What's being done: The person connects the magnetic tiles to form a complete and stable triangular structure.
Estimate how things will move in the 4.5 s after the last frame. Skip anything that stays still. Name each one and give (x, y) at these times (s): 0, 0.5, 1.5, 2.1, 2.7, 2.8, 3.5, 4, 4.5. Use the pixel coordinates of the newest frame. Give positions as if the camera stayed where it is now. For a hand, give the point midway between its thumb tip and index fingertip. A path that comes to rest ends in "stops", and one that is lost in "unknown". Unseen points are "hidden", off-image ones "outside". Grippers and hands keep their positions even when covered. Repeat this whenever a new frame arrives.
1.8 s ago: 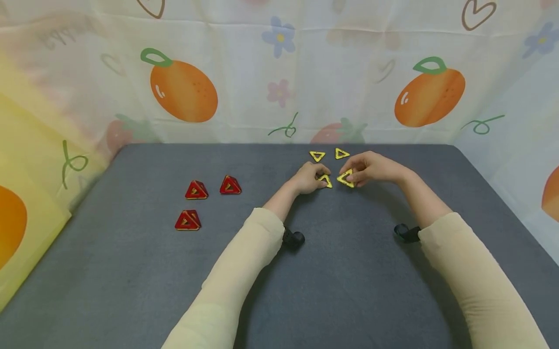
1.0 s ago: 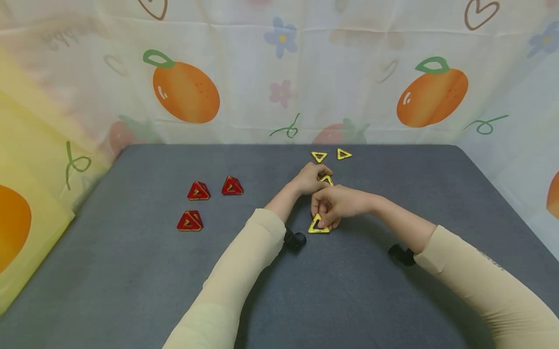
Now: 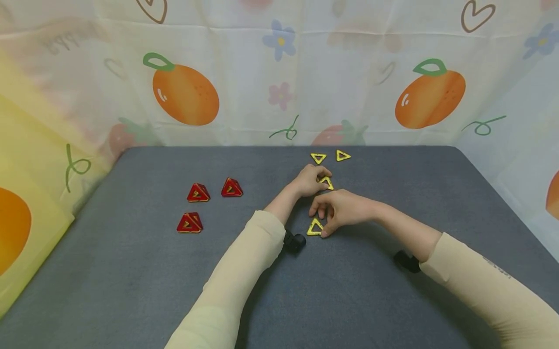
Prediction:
yellow and red triangular magnetic tile: (327, 183) (326, 184) (303, 205) (304, 221) (307, 220) stops
left hand: (324, 180) (323, 181) (301, 203) (302, 220) (304, 224) stops
right hand: (310, 226) (311, 227) (312, 228) (313, 227) (313, 227) (314, 227) (313, 225) (313, 225) (319, 201)

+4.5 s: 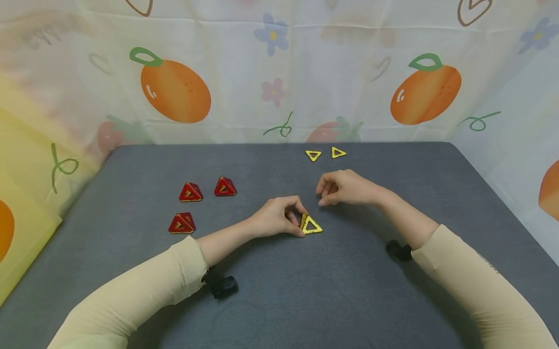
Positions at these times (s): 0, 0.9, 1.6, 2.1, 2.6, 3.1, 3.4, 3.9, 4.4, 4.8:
yellow and red triangular magnetic tile: (314, 155) (314, 155) (313, 153) (314, 154) (315, 155) (317, 169) (318, 185) (319, 202) (323, 212) (319, 217)
right hand: (313, 199) (309, 153) (307, 154) (308, 156) (310, 153) (312, 166) (313, 183) (315, 201) (317, 211) (315, 216)

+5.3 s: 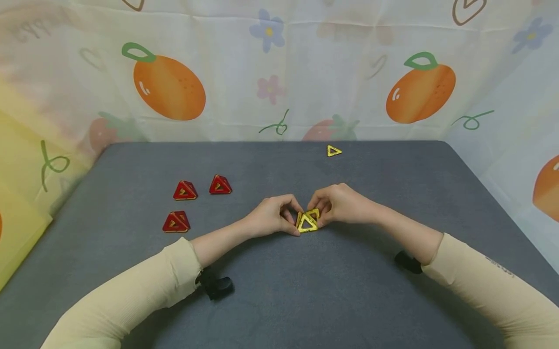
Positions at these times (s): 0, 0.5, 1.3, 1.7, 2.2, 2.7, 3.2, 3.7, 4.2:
right hand: (307, 219) (305, 221) (304, 221) (304, 222) (308, 214) (322, 169) (335, 148) (329, 144) (324, 146)

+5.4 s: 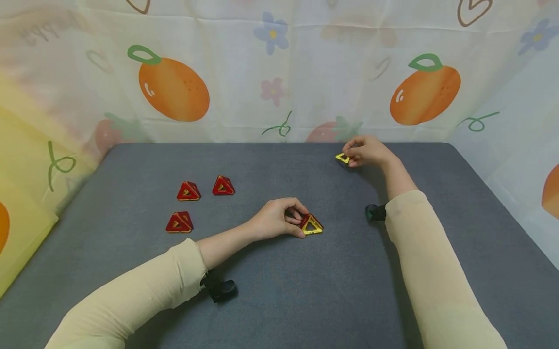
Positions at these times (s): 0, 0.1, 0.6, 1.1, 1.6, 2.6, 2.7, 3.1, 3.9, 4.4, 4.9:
yellow and red triangular magnetic tile: (343, 158) (343, 158) (335, 167) (331, 179) (317, 206) (311, 225) (311, 225) (315, 224) (311, 225) (310, 225) (301, 221)
right hand: (338, 152) (337, 152) (333, 163) (325, 175) (313, 201) (307, 221) (308, 220) (314, 223) (311, 225) (310, 225) (300, 220)

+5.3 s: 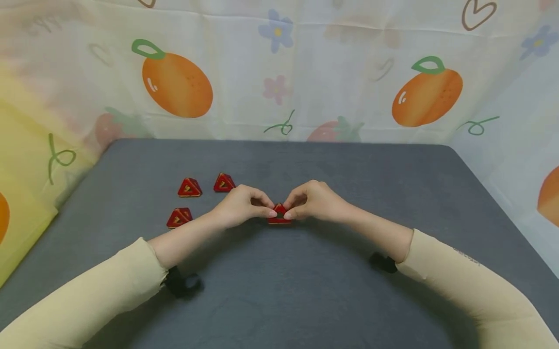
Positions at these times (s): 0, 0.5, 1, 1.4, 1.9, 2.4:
yellow and red triangular magnetic tile: (279, 220) (248, 217) (223, 209) (217, 216) (218, 222) (219, 222)
yellow and red triangular magnetic tile: (276, 211) (244, 208) (219, 201) (213, 207) (214, 213) (215, 213)
yellow and red triangular magnetic tile: (279, 215) (248, 211) (223, 204) (217, 211) (218, 217) (219, 217)
left hand: (272, 212) (239, 208) (214, 203) (207, 210) (209, 215) (209, 215)
right hand: (279, 215) (248, 211) (225, 204) (217, 210) (220, 215) (220, 215)

